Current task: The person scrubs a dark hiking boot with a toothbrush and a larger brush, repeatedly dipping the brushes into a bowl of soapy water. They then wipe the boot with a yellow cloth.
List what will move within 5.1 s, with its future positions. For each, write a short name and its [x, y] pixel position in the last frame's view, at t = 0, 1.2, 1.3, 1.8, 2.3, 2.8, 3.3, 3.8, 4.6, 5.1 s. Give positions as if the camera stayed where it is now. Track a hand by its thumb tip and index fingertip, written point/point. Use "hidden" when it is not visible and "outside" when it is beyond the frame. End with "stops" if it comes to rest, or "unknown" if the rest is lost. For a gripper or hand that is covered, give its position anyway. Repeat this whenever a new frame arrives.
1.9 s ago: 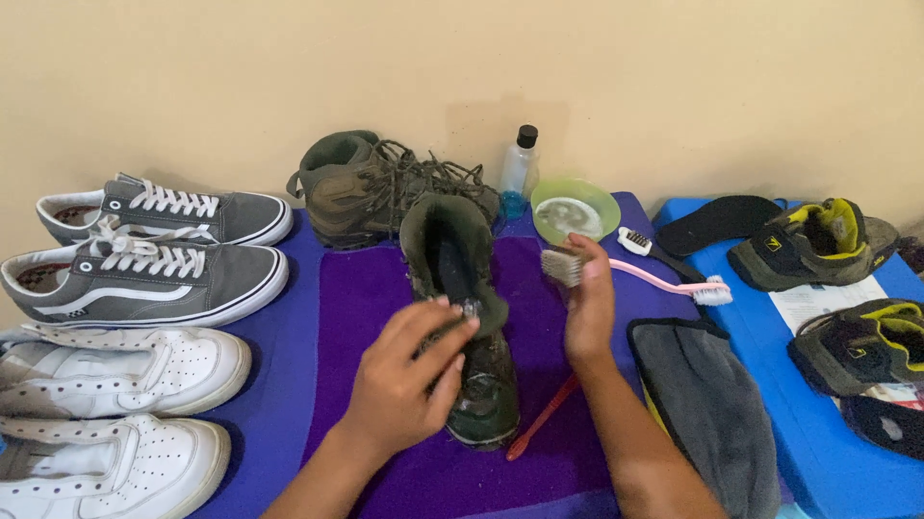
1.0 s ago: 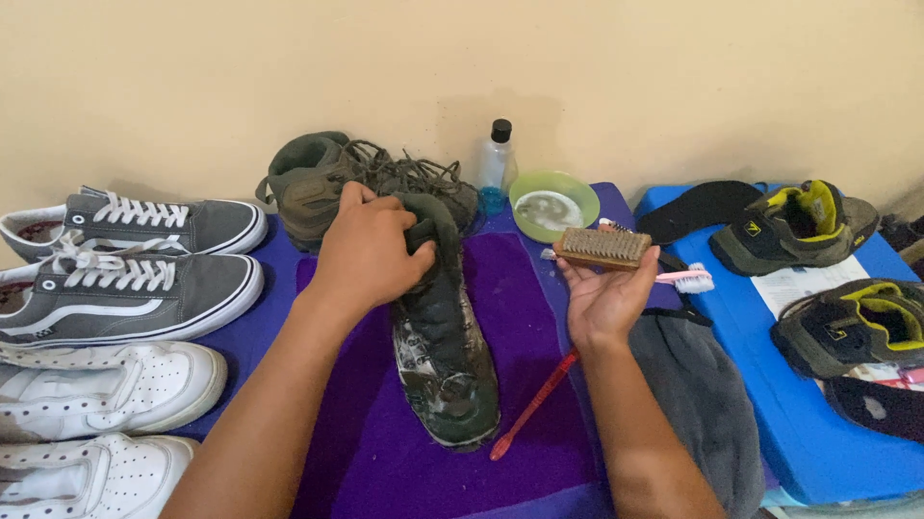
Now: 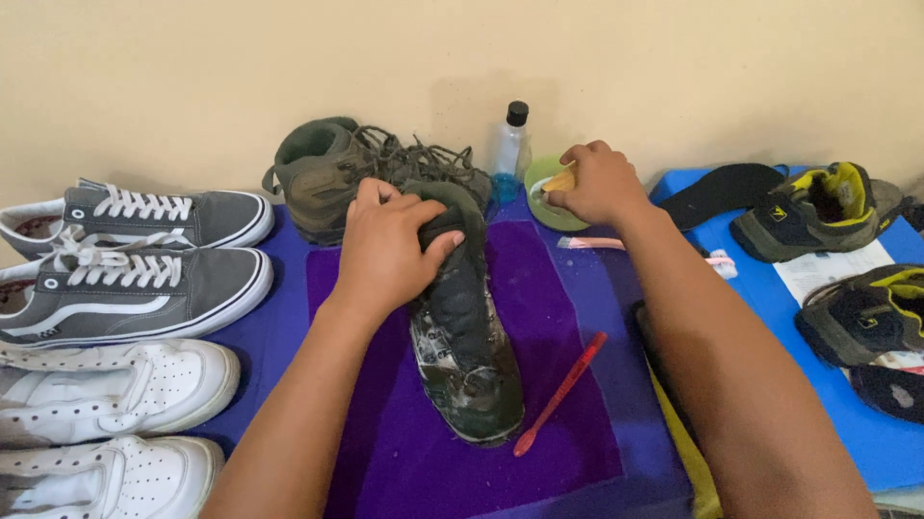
dark hiking boot without laces: [456, 317] [458, 317] [458, 317] [456, 314] [456, 312] [453, 310] [450, 310] [442, 316] [433, 295] [442, 307]
wooden scrub brush: [557, 182] [557, 193] [566, 175] [604, 156] [510, 374] [519, 394] [517, 391] [542, 356] [478, 398] [474, 417]
left hand: [455, 232]/[444, 216] [455, 232]/[442, 220] [457, 231]/[438, 216] [451, 263]/[386, 201] [446, 271]/[412, 212] [445, 267]/[411, 215] [445, 265]/[415, 219] [397, 243]/[406, 238] [359, 249]/[387, 254] [384, 254]/[398, 267]
right hand: [549, 198]/[565, 164] [575, 202]/[561, 179] [576, 190]/[571, 159] [589, 168]/[620, 144] [519, 386]/[485, 358] [495, 427]/[493, 389] [505, 406]/[503, 361] [536, 383]/[533, 314] [471, 483]/[449, 382] [469, 500]/[434, 417]

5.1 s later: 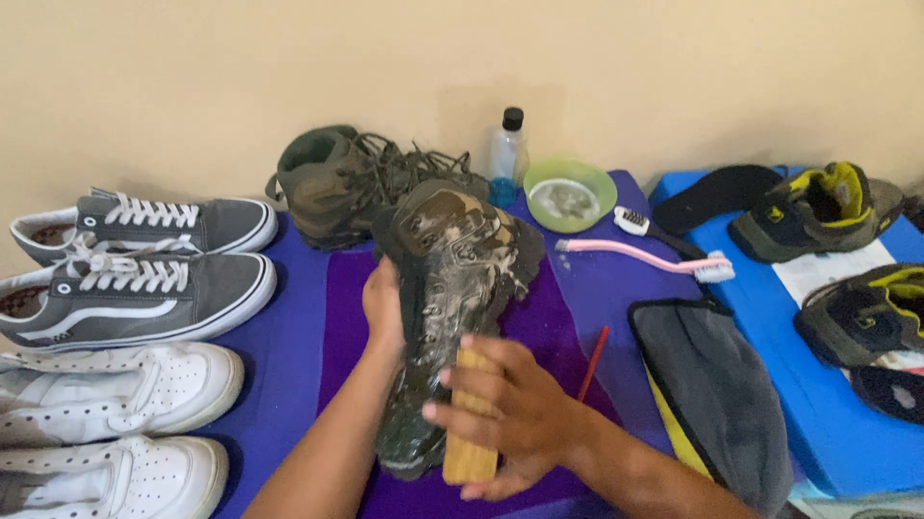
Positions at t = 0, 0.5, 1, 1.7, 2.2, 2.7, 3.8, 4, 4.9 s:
dark hiking boot without laces: [445, 310] [425, 318] [442, 315] [446, 315] [461, 313] [464, 330] [463, 329] [460, 322] [472, 322]
wooden scrub brush: [472, 415] [483, 366] [478, 432] [480, 364] [490, 379] [517, 304] [502, 333] [493, 347] [509, 333]
left hand: [388, 259]/[402, 271] [369, 267]/[388, 267] [376, 250]/[405, 261] [396, 264]/[408, 284] [455, 262]/[430, 240] [463, 269]/[438, 239] [457, 269]/[440, 243] [450, 270]/[440, 244] [475, 267]/[446, 245]
right hand: [468, 497]/[433, 416] [472, 435]/[446, 349] [467, 513]/[440, 434] [470, 419]/[442, 353] [479, 458]/[447, 363] [498, 337]/[514, 268] [489, 350]/[496, 298] [481, 393]/[478, 336] [493, 370]/[494, 313]

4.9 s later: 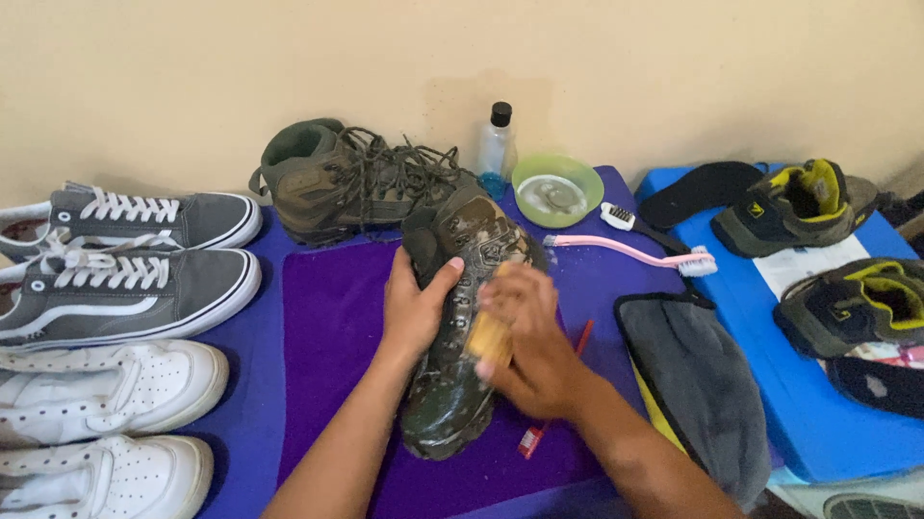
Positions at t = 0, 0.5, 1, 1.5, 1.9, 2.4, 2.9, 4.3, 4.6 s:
wooden scrub brush: [492, 329] [502, 291] [507, 285] [489, 360] [510, 294] [495, 354] [571, 252] [550, 259] [515, 309]
left hand: [459, 263]/[430, 241] [458, 260]/[427, 241] [469, 266]/[436, 246] [458, 262]/[430, 247] [461, 264]/[431, 247] [450, 259]/[425, 243] [447, 262]/[424, 239] [442, 255]/[432, 246] [461, 266]/[435, 245]
right hand: [477, 365]/[478, 308] [485, 317]/[491, 284] [487, 301]/[509, 267] [478, 405]/[476, 352] [495, 304]/[510, 271] [478, 389]/[478, 336] [579, 260]/[579, 223] [527, 269]/[556, 221] [491, 339]/[513, 279]

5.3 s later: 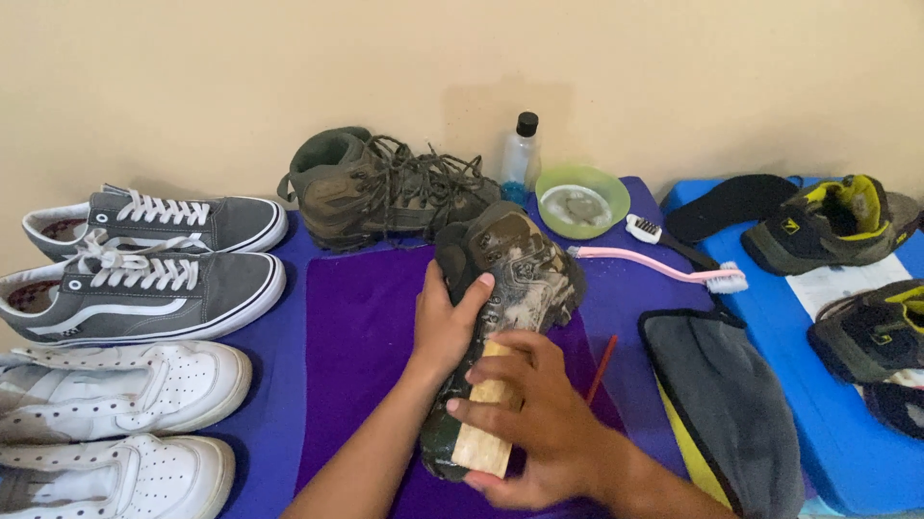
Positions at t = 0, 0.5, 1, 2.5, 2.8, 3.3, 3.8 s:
dark hiking boot without laces: [498, 310] [497, 329] [493, 330] [448, 312] [451, 310] [452, 314] [440, 322]
wooden scrub brush: [488, 408] [531, 358] [602, 268] [567, 309] stops
gray and yellow cloth: [722, 411] [722, 411] [722, 411] [745, 417] [759, 421] [544, 238] [453, 266]
left hand: [485, 279]/[466, 263] [502, 284]/[465, 257] [479, 271]/[446, 253] [429, 259]/[403, 236] [432, 257]/[403, 235] [441, 258]/[407, 240] [411, 256]/[386, 238]
right hand: [467, 477]/[451, 413] [504, 392]/[502, 344] [620, 271]/[607, 245] [811, 352]/[773, 347] [901, 445]/[913, 431] [526, 202]/[524, 204] [482, 263]/[483, 277]

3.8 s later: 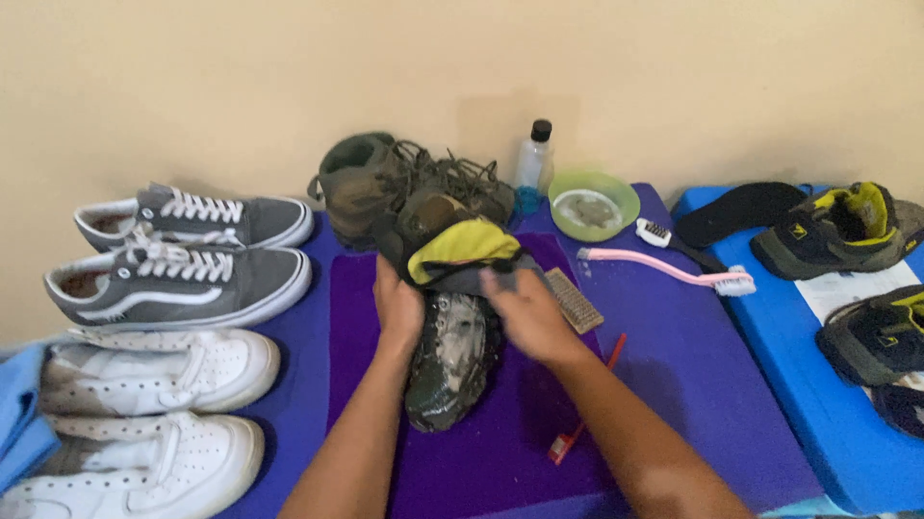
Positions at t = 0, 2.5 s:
gray and yellow cloth: [465, 257] [504, 284]
left hand: [424, 253]/[399, 237] [443, 252]/[412, 242]
right hand: [491, 259]/[492, 273] [526, 345]/[521, 311]

